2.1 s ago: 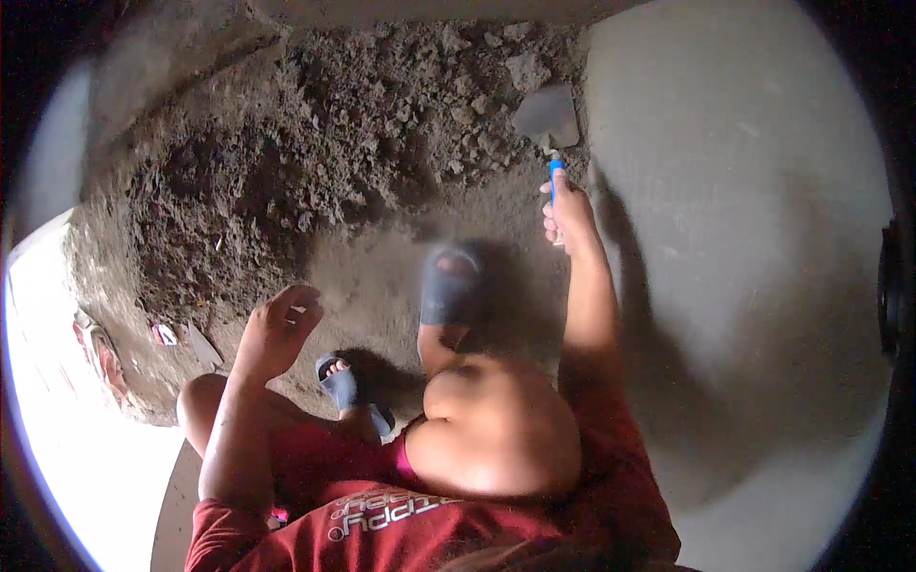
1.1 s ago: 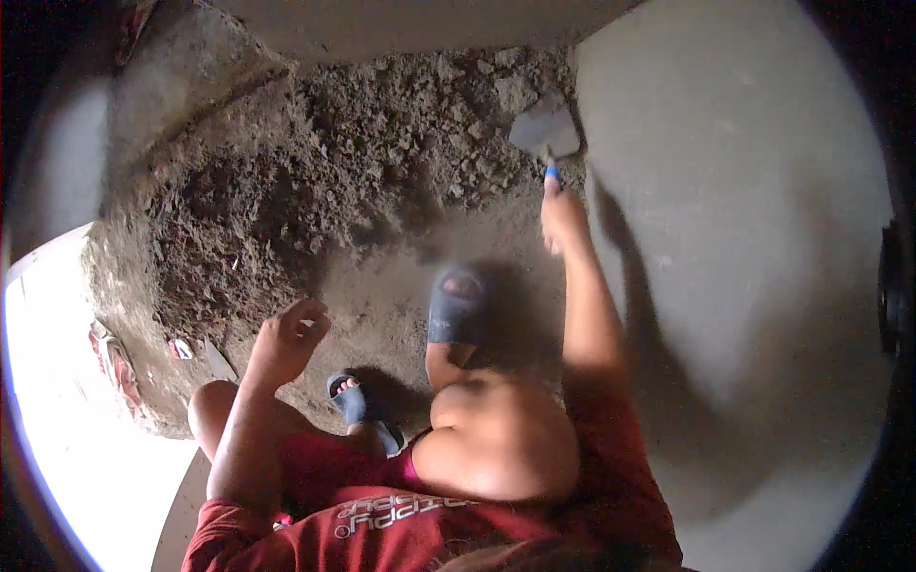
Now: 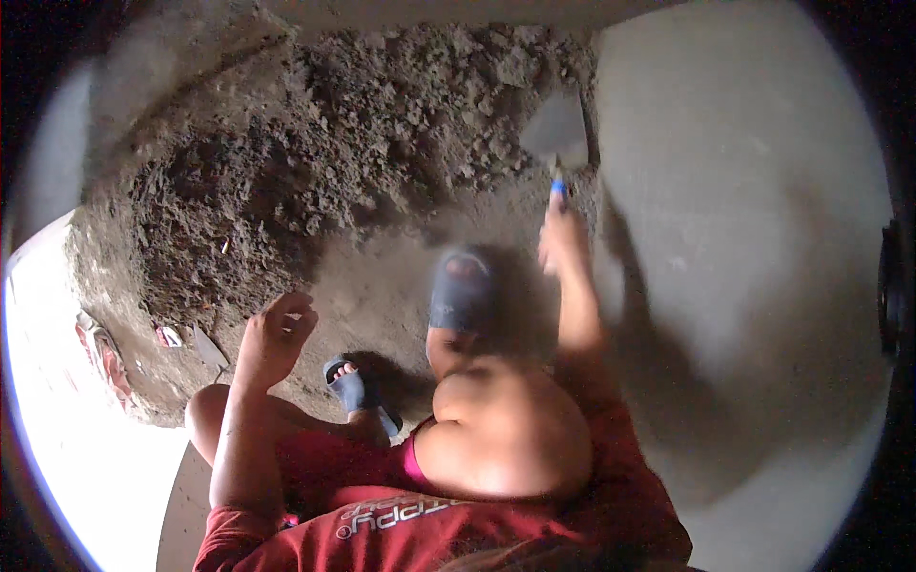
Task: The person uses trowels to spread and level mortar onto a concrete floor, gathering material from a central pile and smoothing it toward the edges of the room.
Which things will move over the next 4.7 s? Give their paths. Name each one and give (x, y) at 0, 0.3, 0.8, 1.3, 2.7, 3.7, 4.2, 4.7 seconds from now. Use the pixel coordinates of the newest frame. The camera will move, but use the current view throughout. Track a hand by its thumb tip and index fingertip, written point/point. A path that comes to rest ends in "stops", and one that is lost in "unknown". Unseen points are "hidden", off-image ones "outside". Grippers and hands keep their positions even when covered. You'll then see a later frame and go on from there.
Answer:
blue-handled trowel: (555, 144) (532, 152) (539, 101) (545, 147) (608, 116) (615, 107) (507, 144) (518, 149)
right hand: (556, 191)/(544, 228) (539, 195)/(536, 233) (540, 147)/(533, 183) (543, 191)/(536, 222) (594, 163)/(610, 170) (591, 140)/(602, 158) (491, 203)/(505, 207) (504, 212)/(520, 214)

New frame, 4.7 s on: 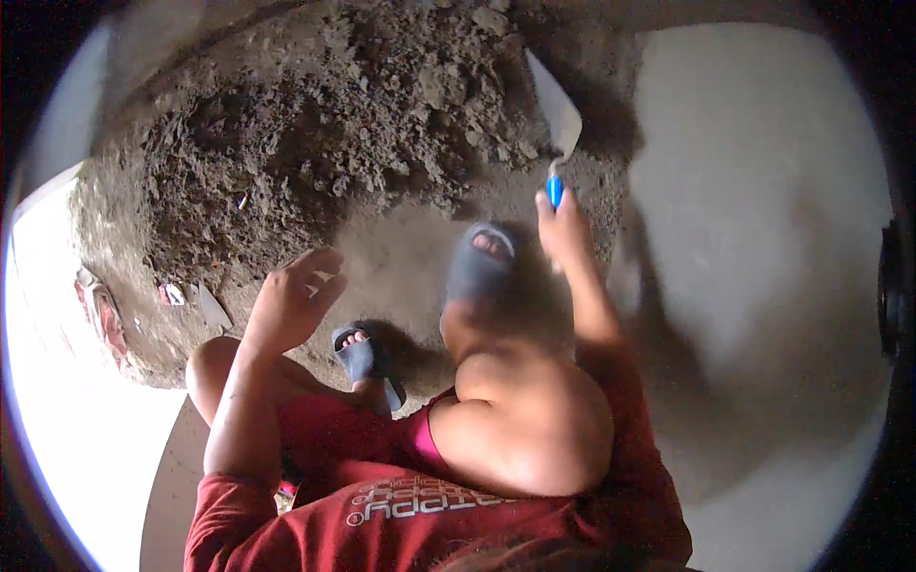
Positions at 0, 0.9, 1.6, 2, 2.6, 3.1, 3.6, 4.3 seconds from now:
blue-handled trowel: (563, 134) (550, 145) (554, 119) (534, 124) (528, 87) (513, 127) (499, 130) (458, 109)
left hand: (339, 280)/(335, 261) (346, 276)/(343, 262) (358, 292)/(357, 276) (364, 303)/(367, 283) (373, 322)/(371, 300) (362, 349)/(365, 325) (361, 358)/(363, 331) (366, 352)/(363, 310)
right hand: (542, 194)/(555, 198) (577, 191)/(582, 190) (586, 170)/(593, 165) (564, 177)/(570, 174) (556, 121)/(571, 126) (541, 160)/(554, 161) (523, 178)/(537, 191) (489, 144)/(512, 157)

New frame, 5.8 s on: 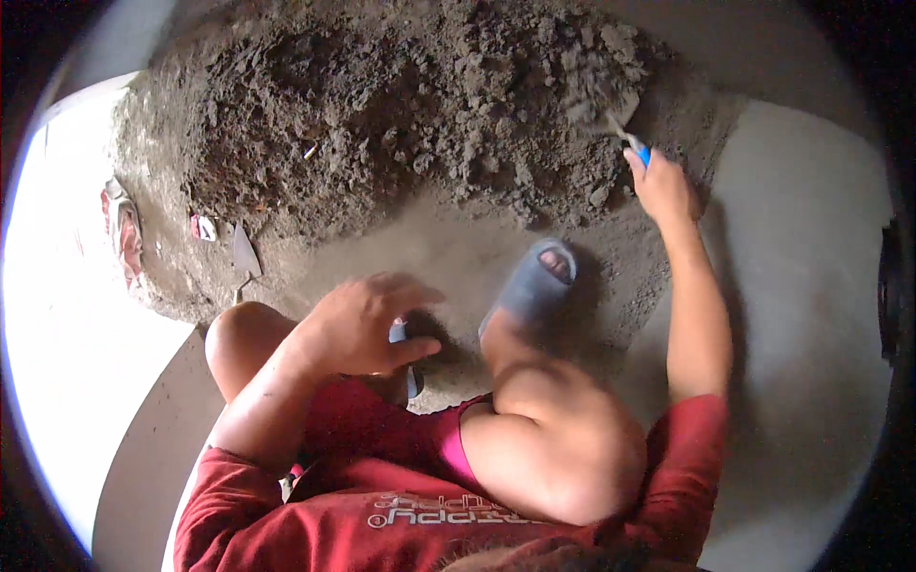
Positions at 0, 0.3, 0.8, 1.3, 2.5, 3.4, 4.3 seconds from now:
blue-handled trowel: (614, 119) (584, 110) (673, 179) (645, 153) (639, 143) (615, 195) (532, 198)
left hand: (432, 345)/(435, 300) (436, 350)/(439, 306) (427, 307)/(424, 272) (411, 297)/(408, 263) (412, 306)/(411, 274) (432, 278)/(427, 259) (493, 251)/(495, 232)
right hand: (628, 152)/(649, 168) (590, 146)/(607, 163) (648, 254)/(669, 247) (639, 195)/(623, 224) (622, 171)/(597, 196) (594, 227)/(573, 248) (508, 286)/(522, 284)

